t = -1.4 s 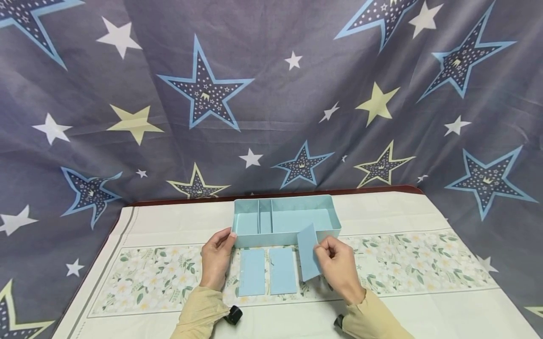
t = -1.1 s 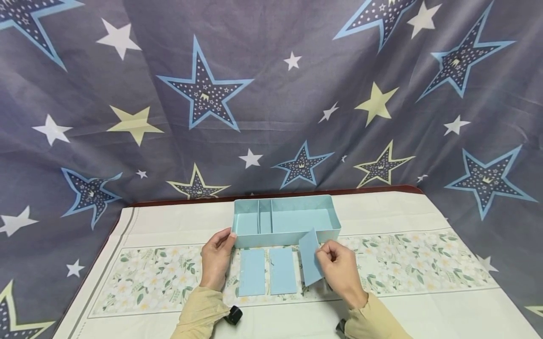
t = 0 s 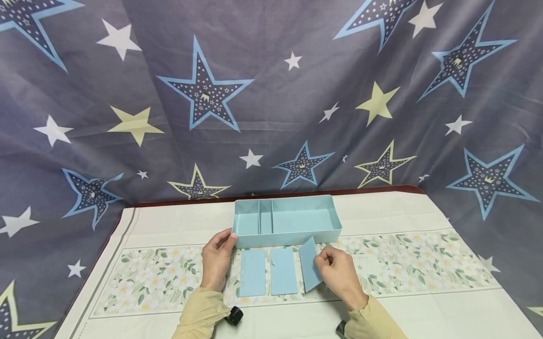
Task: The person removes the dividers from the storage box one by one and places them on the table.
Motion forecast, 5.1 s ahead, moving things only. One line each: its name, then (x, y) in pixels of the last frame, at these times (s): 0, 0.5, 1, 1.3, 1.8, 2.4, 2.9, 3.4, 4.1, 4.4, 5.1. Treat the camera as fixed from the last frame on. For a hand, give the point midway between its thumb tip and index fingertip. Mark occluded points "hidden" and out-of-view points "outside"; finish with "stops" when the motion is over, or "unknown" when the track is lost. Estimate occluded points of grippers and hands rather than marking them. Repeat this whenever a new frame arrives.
light blue plastic divider: (310, 265) (309, 265) (311, 267) (311, 267) (312, 269) (312, 268) (311, 270) (310, 270) (308, 276) stops
right hand: (312, 260) (312, 262) (315, 263) (317, 264) (320, 267) (321, 268) (322, 267) (321, 267) (317, 263) (315, 259) (308, 251)

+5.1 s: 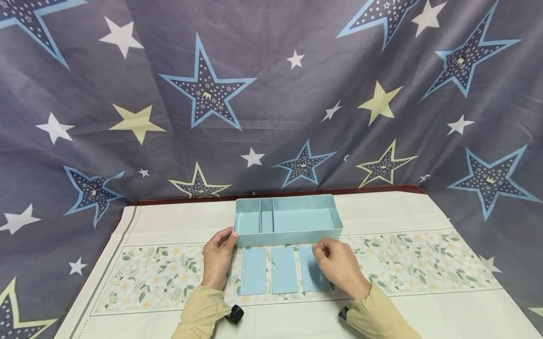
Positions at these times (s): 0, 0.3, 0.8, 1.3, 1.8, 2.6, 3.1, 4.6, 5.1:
right hand: (309, 250) (303, 246) (290, 233) (279, 224) (273, 217) stops

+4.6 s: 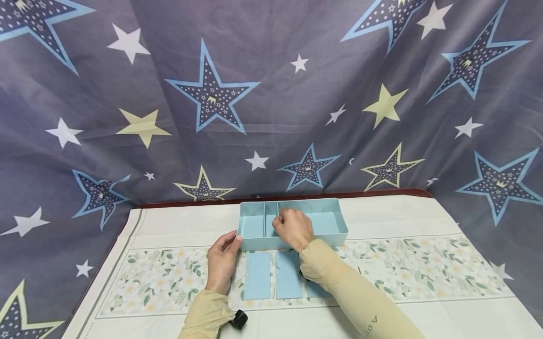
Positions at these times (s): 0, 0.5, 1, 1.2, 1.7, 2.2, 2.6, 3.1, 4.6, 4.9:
light blue plastic divider: (277, 214) (278, 212) (277, 211) (277, 210) (278, 209) (277, 207) (277, 207) (280, 209) (295, 229) (302, 235)
right hand: (275, 221) (275, 220) (275, 218) (275, 218) (275, 214) (276, 210) (275, 206) (280, 205) (298, 223) (305, 228)

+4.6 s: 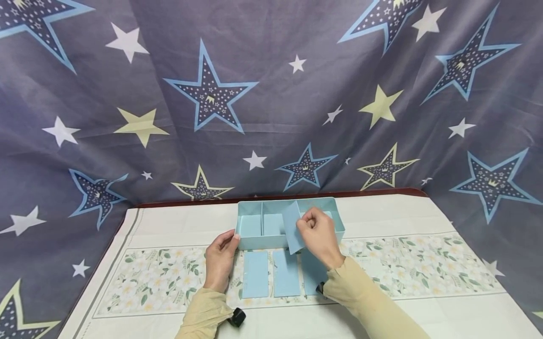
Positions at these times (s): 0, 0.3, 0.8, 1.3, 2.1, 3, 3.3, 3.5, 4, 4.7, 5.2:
light blue plastic divider: (293, 227) (301, 234) (316, 241) (327, 248) (346, 258) (354, 267) (353, 268) stops
right hand: (295, 221) (302, 227) (317, 233) (328, 240) (346, 249) (353, 256) (350, 259) (349, 260) (348, 261) (352, 262) (353, 263)

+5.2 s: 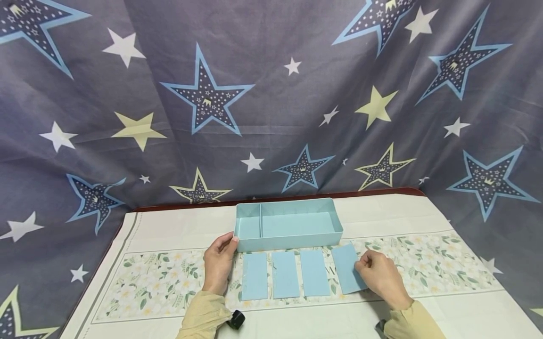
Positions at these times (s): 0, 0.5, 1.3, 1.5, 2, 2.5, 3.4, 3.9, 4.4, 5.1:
right hand: (352, 263) (352, 267) (352, 265) (351, 264) (345, 261) (337, 258) (317, 246) (301, 240) (288, 232) (274, 226)

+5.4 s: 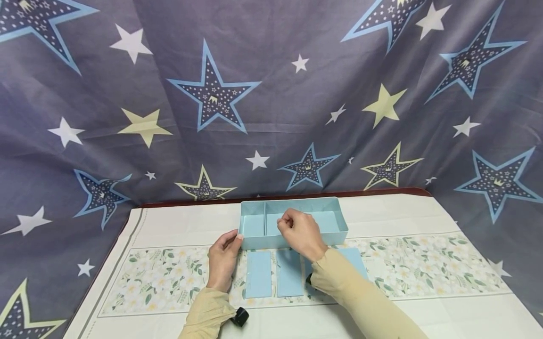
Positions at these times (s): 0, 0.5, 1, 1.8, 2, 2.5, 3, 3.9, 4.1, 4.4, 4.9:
light blue plastic divider: (266, 218) (266, 218) (266, 218) (266, 218) (265, 215) (265, 214) (266, 214) (265, 211) (265, 210) (266, 208) (267, 206)
right hand: (274, 222) (269, 219) (269, 220) (260, 221) (261, 222) (262, 223) (262, 223) (263, 221) (263, 220) (264, 217) (265, 213)

